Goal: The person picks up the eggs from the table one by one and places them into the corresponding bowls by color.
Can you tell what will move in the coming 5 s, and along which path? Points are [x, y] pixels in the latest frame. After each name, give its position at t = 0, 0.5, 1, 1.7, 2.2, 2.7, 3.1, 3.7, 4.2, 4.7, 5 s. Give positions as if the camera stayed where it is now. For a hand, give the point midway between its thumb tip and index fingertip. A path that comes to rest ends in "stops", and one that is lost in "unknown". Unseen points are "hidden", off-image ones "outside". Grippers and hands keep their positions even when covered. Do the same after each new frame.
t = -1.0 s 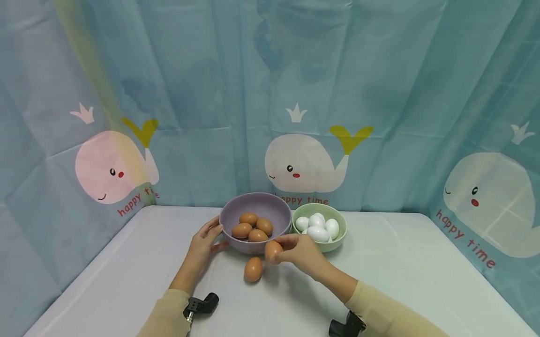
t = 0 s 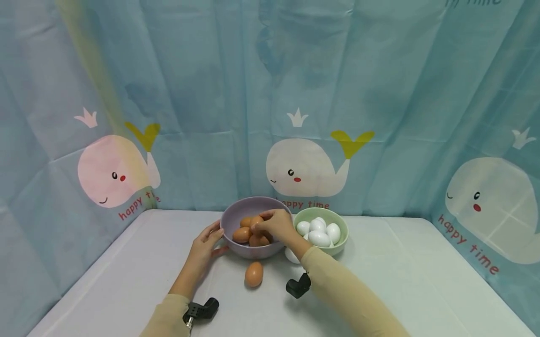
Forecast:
brown egg: [254, 274] [254, 274] [254, 274] [254, 274] [254, 274] [254, 274] [254, 274] [254, 274] [253, 274] [250, 276] [249, 257]
right hand: [249, 224] [248, 227] [248, 231] [250, 232] [251, 220] [261, 240] [261, 256] [254, 274] [247, 274] [245, 276] [244, 255]

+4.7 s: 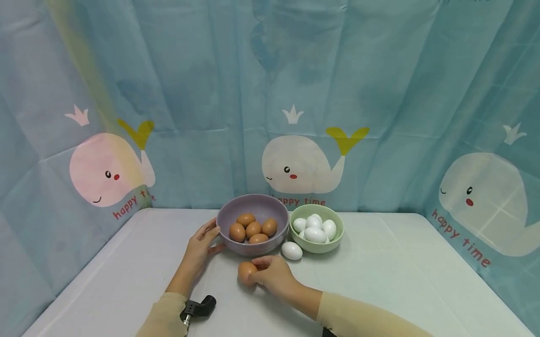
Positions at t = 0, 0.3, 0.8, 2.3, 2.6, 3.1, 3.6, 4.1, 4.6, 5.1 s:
brown egg: [247, 273] [246, 254] [258, 218] stops
white egg: [292, 250] [292, 250] [292, 250] [292, 250] [292, 250] [292, 250] [292, 250] [292, 251] [289, 256] [284, 264]
right hand: [242, 273] [241, 252] [250, 216] [255, 220] [252, 209] [275, 224] [283, 244] [283, 250] [282, 254] [276, 264]

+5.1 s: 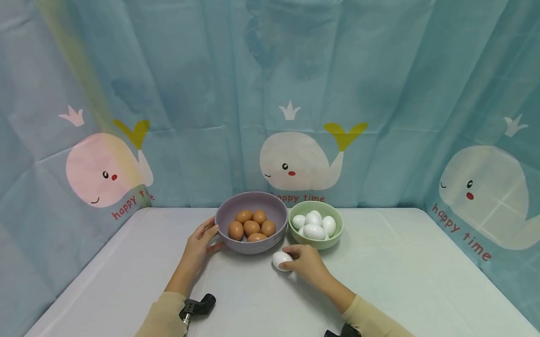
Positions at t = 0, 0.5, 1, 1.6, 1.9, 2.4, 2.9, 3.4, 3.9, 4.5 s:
white egg: [283, 261] [287, 242] [300, 216] stops
right hand: [275, 261] [281, 243] [293, 215] [291, 215] [290, 217] [290, 220] [304, 211] [320, 208] [343, 205] [365, 204]

